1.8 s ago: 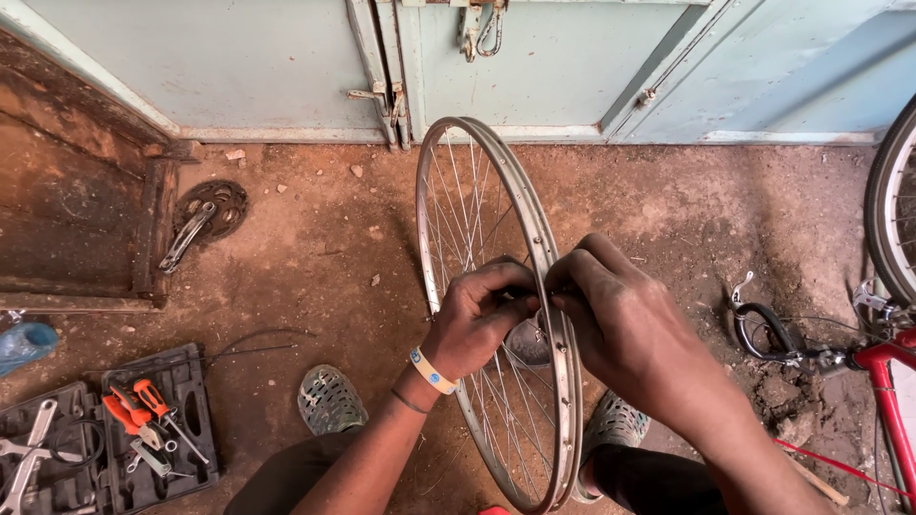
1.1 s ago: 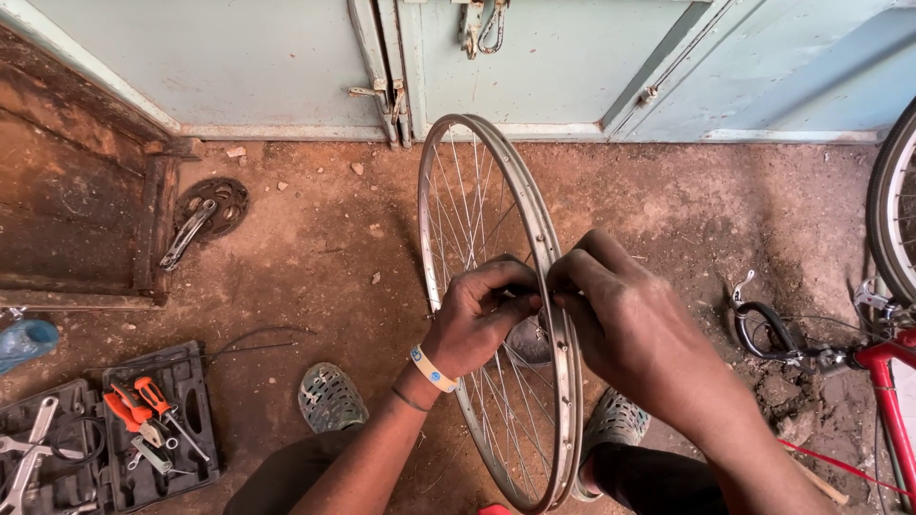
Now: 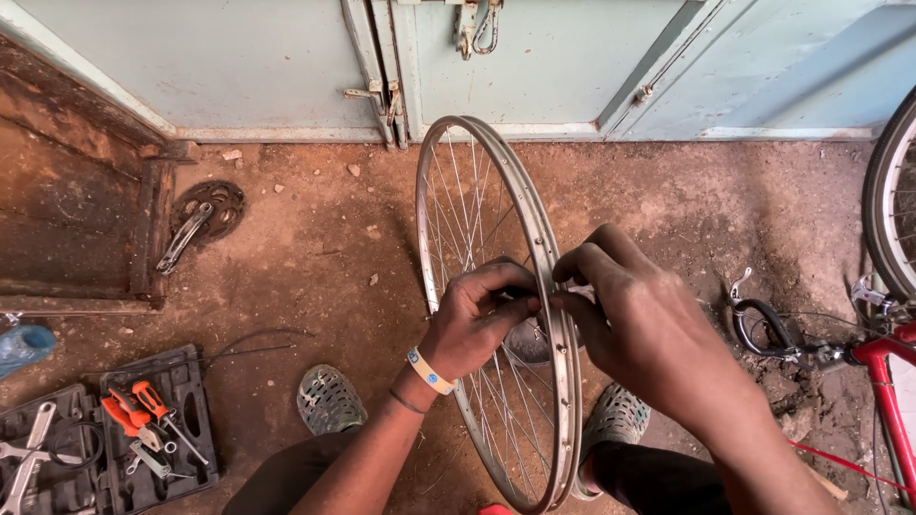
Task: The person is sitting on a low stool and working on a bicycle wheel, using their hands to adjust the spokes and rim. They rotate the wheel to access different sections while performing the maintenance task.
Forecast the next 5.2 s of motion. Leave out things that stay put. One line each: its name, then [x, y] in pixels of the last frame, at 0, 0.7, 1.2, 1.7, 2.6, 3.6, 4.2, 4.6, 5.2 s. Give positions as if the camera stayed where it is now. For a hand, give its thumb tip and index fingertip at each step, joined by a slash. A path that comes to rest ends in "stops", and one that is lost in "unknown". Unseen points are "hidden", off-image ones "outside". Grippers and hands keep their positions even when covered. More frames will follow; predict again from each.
silver spoked bicycle wheel without tire: [499, 312] [501, 313] [501, 314] [501, 313] [503, 320] [509, 318] [514, 300] [503, 297] [484, 319]
left hand: [542, 303]/[548, 293] [544, 304]/[549, 290] [545, 306]/[548, 296] [543, 305]/[547, 295] [531, 295]/[540, 291] [555, 285]/[559, 283] [533, 320]/[540, 307] [538, 304]/[551, 304] [521, 302]/[538, 306]
right hand: [558, 300]/[561, 281] [550, 297]/[562, 289] [558, 304]/[554, 285] [554, 296]/[556, 299] [572, 271]/[576, 260] [581, 253]/[579, 257] [547, 323]/[589, 247] [534, 343]/[565, 249] [545, 314]/[538, 307]

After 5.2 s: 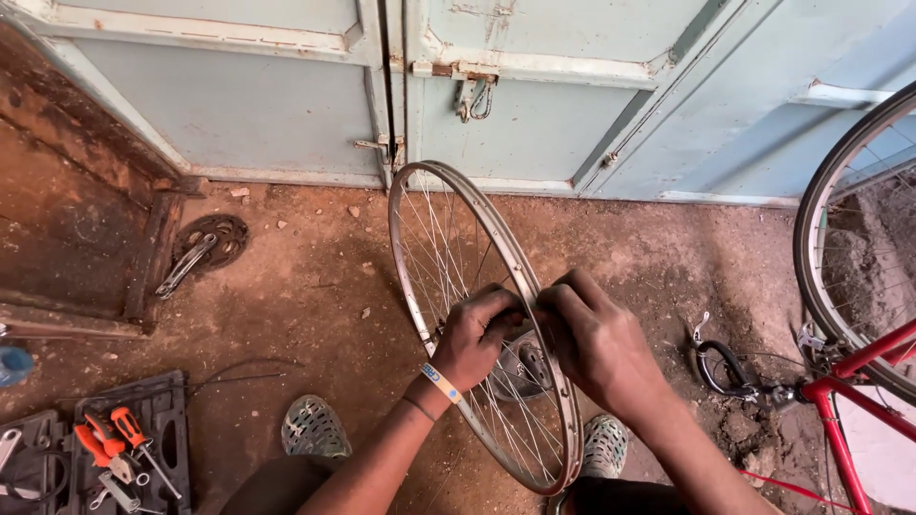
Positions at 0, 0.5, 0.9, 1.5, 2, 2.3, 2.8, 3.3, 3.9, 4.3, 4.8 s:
silver spoked bicycle wheel without tire: [485, 326] [461, 345] [457, 359] [465, 366] [467, 368] [466, 366] [469, 368] [470, 367] [472, 364] [474, 355] [473, 347]
left hand: [516, 315]/[530, 317] [508, 321]/[513, 327] [500, 322]/[500, 327] [501, 329]/[501, 332] [504, 330]/[511, 324] [503, 333]/[509, 326] [507, 337]/[510, 328] [504, 332]/[512, 323] [510, 337]/[510, 333] [509, 329]/[508, 333] [504, 319]/[507, 322]
right hand: [538, 319]/[532, 314] [518, 323]/[509, 312] [518, 328]/[501, 316] [538, 332]/[517, 321] [536, 332]/[496, 320] [524, 335]/[503, 329] [537, 329]/[511, 321] [510, 332]/[518, 328] [538, 333]/[503, 323] [544, 332]/[514, 312] [527, 326]/[511, 316]

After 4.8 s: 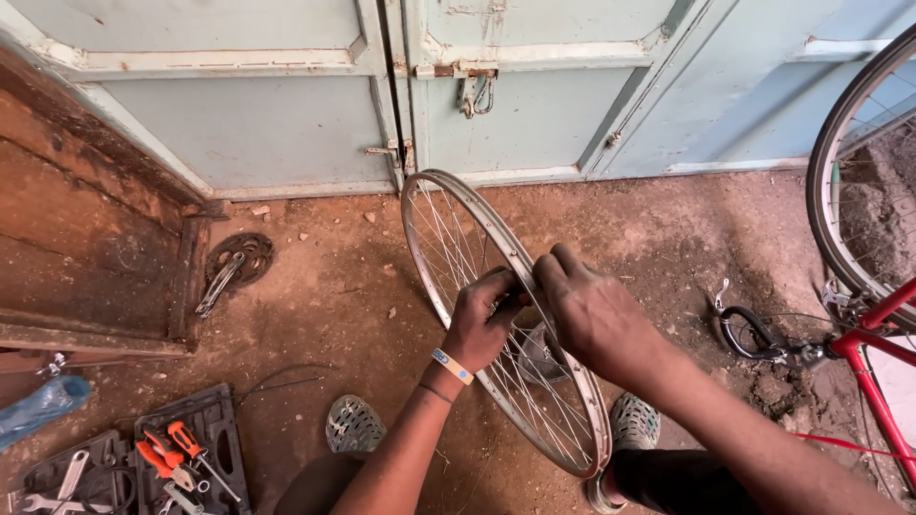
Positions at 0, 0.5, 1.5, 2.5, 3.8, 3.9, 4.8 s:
left hand: [532, 295]/[535, 297] [521, 279]/[528, 278] [514, 278]/[520, 280] stops
right hand: [554, 298]/[538, 290] [531, 278]/[532, 274] [543, 273]/[526, 276] [531, 277]/[514, 281] [528, 275]/[524, 274] [525, 275]/[529, 270] [552, 283]/[543, 278]

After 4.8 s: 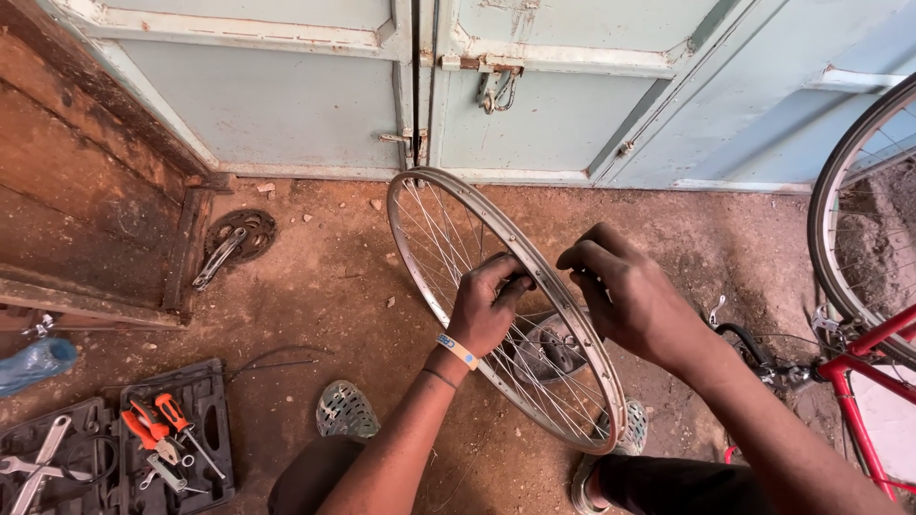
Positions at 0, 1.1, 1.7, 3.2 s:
left hand: [525, 280]/[535, 279] [510, 290]/[513, 291] [508, 264]/[514, 261] [525, 284]/[536, 280]
right hand: [570, 283]/[561, 277] [571, 377]/[572, 382] [573, 323]/[569, 312] [541, 277]/[534, 272]

